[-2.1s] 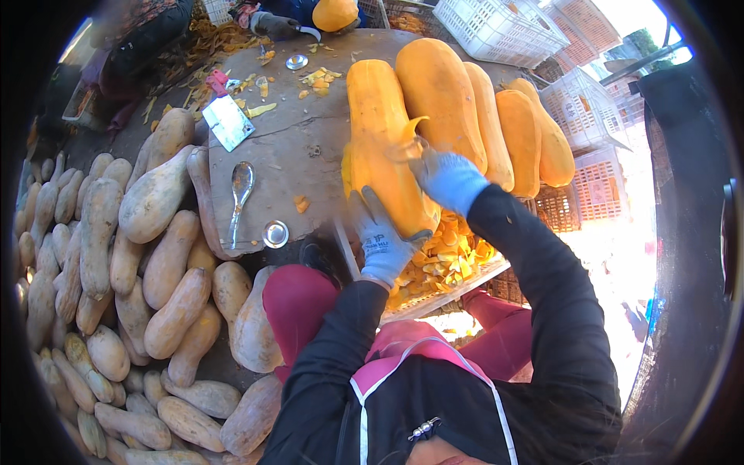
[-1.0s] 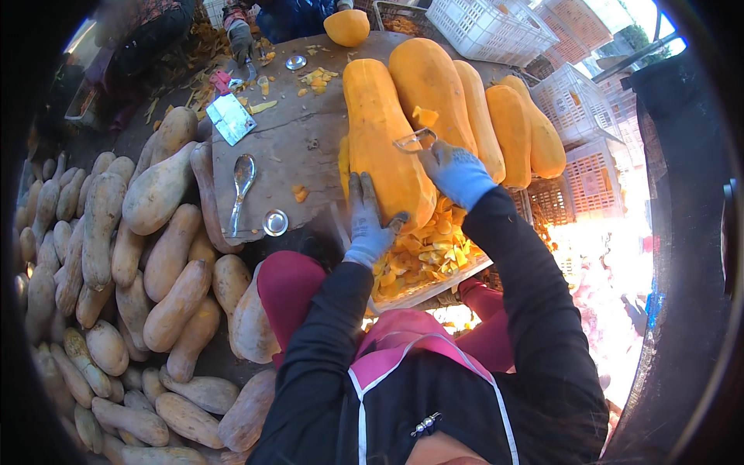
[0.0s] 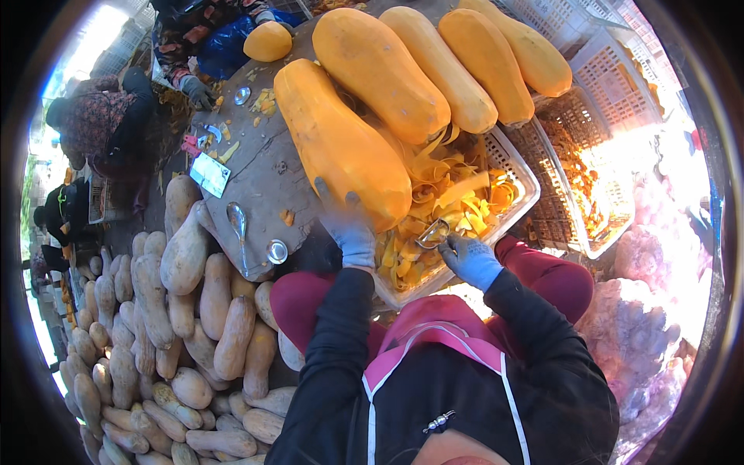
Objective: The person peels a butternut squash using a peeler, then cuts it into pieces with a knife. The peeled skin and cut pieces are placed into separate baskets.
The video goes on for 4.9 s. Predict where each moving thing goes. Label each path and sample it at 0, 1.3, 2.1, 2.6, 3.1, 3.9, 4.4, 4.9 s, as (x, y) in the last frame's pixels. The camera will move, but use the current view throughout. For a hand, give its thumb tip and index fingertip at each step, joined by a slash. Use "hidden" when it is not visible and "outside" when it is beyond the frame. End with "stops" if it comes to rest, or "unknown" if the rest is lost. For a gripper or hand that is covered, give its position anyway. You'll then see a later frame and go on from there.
peeled butternut squash with curved neck: (338, 148) (330, 148) (333, 146) (362, 139) stops
metal Y-shaped peeler: (434, 236) (415, 224) (391, 240) (406, 202) (410, 201) (401, 209) (392, 221) (375, 223)
left hand: (349, 194)/(317, 180) (319, 200)/(307, 187) (317, 193)/(315, 181) (369, 169)/(342, 143) (384, 154)/(359, 126) (375, 151)/(351, 125) (378, 150)/(355, 124) (381, 154)/(360, 127)
right hand: (436, 240)/(445, 236) (407, 239)/(417, 228) (391, 254)/(389, 249) (400, 217)/(389, 221) (400, 212)/(385, 227) (394, 210)/(386, 229) (394, 217)/(390, 229) (378, 231)/(383, 219)

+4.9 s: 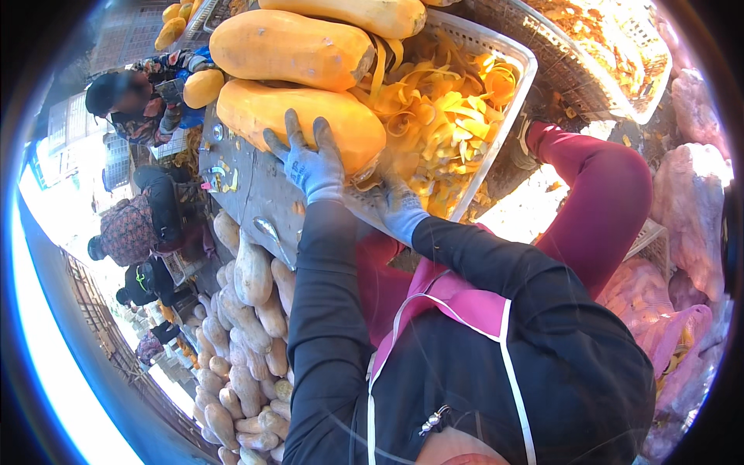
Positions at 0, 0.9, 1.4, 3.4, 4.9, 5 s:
peeled butternut squash with curved neck: (300, 122) (297, 126) (295, 126) (280, 129) (284, 116) (284, 113)
metal Y-shaped peeler: (367, 183) (411, 173) (374, 189) hidden (245, 102) (274, 108)
left hand: (323, 124)/(291, 115) (325, 121)/(293, 112) (328, 123)/(294, 113) (330, 114)/(295, 106) (353, 125)/(302, 150) (354, 126)/(303, 150)
right hand: (371, 190)/(376, 174) (404, 182)/(404, 184) (383, 163)/(377, 184) (430, 206)/(436, 199) (249, 100)/(259, 82) (269, 107)/(280, 85)

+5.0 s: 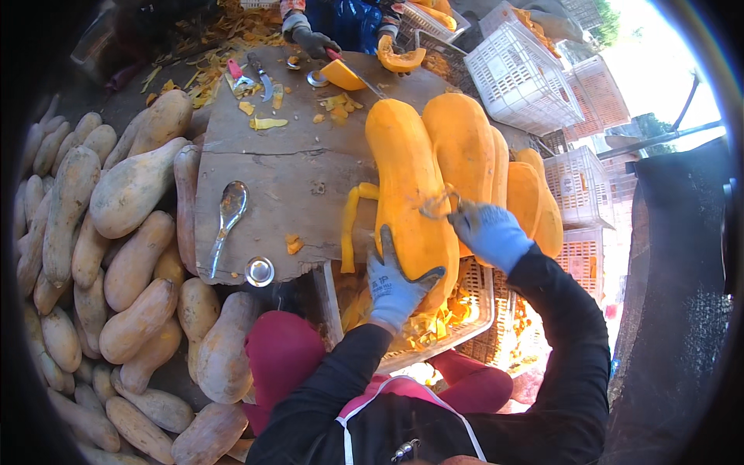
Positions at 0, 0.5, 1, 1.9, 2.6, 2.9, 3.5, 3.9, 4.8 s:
peeled butternut squash with curved neck: (413, 200) (411, 203) (401, 206) (403, 211) (404, 212) (414, 211) (414, 211) (411, 209) (407, 217)
metal Y-shaped peeler: (437, 206) (429, 187) (449, 225) (429, 146) (423, 224) (419, 185) (447, 261) (419, 236) (388, 273)
left hand: (433, 274)/(378, 229) (433, 274)/(379, 227) (364, 246)/(374, 241) (395, 263)/(350, 241) (373, 270)/(365, 265) (399, 274)/(372, 269) (410, 274)/(373, 266) (408, 275)/(369, 259) (365, 256)/(378, 253)
right hand: (449, 210)/(460, 209) (442, 197)/(450, 196) (452, 237)/(449, 233) (434, 152)/(437, 158) (433, 228)/(447, 226) (430, 199)/(444, 200) (456, 262)/(474, 256) (436, 250)/(449, 242) (391, 292)/(395, 274)

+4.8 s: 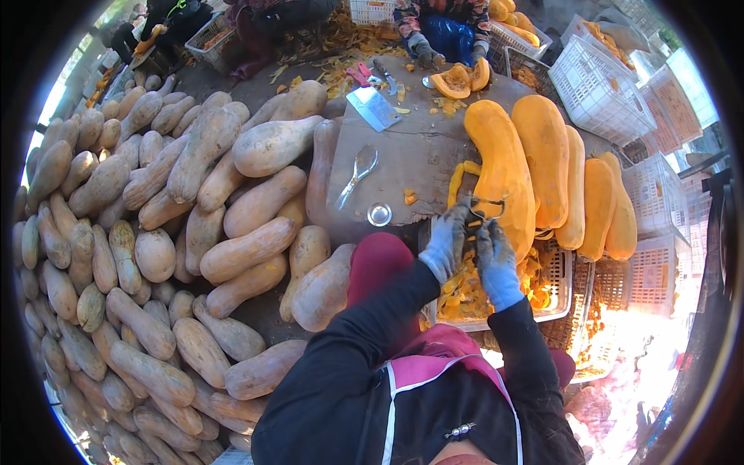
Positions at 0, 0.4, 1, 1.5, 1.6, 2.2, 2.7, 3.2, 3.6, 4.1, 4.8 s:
metal Y-shaped peeler: (484, 212) (411, 170) (406, 162) (406, 162) (406, 162) (406, 162) (406, 162) hidden hidden hidden hidden
small round metal lid: (379, 215) (379, 215) (379, 215) (388, 185) (393, 170) (429, 181) (415, 173) stops
left hand: (468, 205)/(479, 208) (407, 160)/(409, 159) (378, 221)/(377, 197) (386, 192)/(388, 180) (395, 179)/(396, 164) (429, 193)/(424, 176) (441, 234)/(437, 221) (566, 145)/(579, 133) (558, 170)/(571, 158) (600, 199)/(603, 181) (598, 202)/(602, 183)
right hand: (485, 234)/(490, 226) (453, 236)/(460, 225) (462, 292)/(463, 283) (486, 297)/(484, 288) (493, 298)/(490, 288) (511, 315)/(509, 304) (509, 332)/(506, 325) (518, 313)/(514, 307) (519, 293)/(509, 290) (601, 285)/(595, 287) (608, 204)/(608, 202)

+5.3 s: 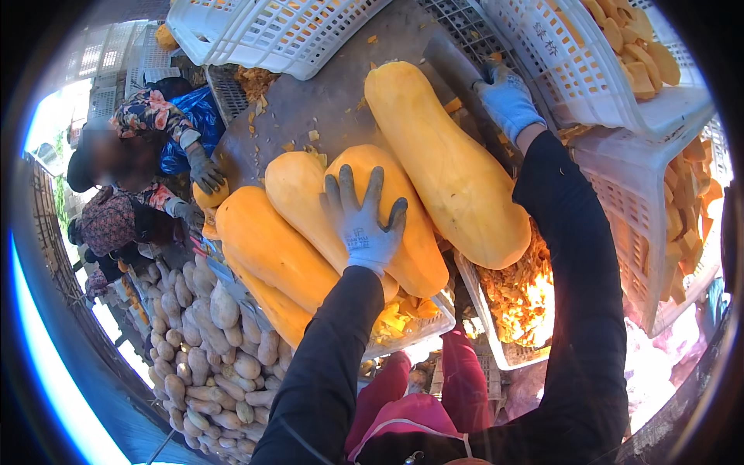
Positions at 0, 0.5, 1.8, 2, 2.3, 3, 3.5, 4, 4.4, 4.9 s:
steel cleaver: (458, 72) (514, 329) (506, 284) (497, 262) (484, 250) (483, 250) (482, 247) (489, 227) (475, 251) (495, 222)
pale peeled butternut squash: (448, 165) (448, 165) (455, 181) (455, 171) (456, 176) (459, 177) (463, 179) (466, 182) (470, 186) (472, 184)
left hand: (400, 201)/(382, 170) (408, 239)/(387, 203) (448, 253)/(497, 197) (459, 249)/(510, 189) (457, 249)/(506, 183) (459, 245)/(504, 179) unknown
right hand: (481, 78)/(490, 69) (524, 331)/(532, 320) (445, 305)/(465, 289) (432, 287)/(456, 276) (420, 280)/(447, 269) (422, 282)/(452, 274) (418, 283)/(454, 275) (433, 259)/(445, 255) (425, 280)/(455, 268) (449, 253)/(452, 246)

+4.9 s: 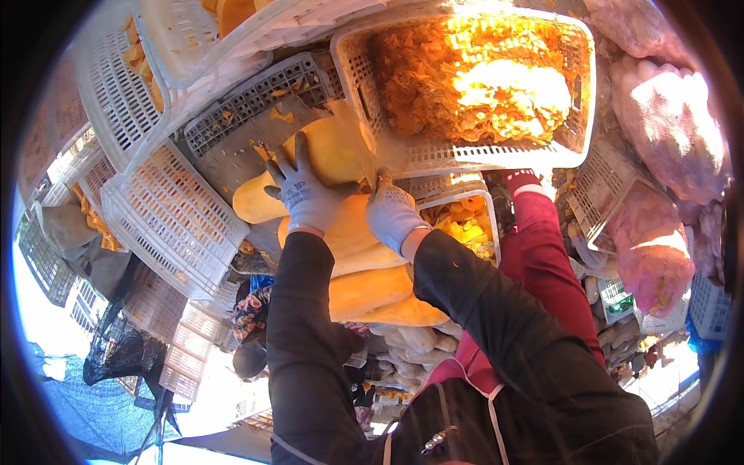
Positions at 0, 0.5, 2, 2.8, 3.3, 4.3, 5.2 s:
steel cleaver: (355, 139) (349, 135) (368, 103) (385, 165) (462, 123) (439, 221) (424, 166)
right hand: (369, 194)/(379, 178) (372, 190)/(382, 165) (399, 139)/(396, 128) (437, 213)/(429, 203) (487, 179)/(486, 175) (453, 268)/(455, 265) (448, 220)/(447, 209)

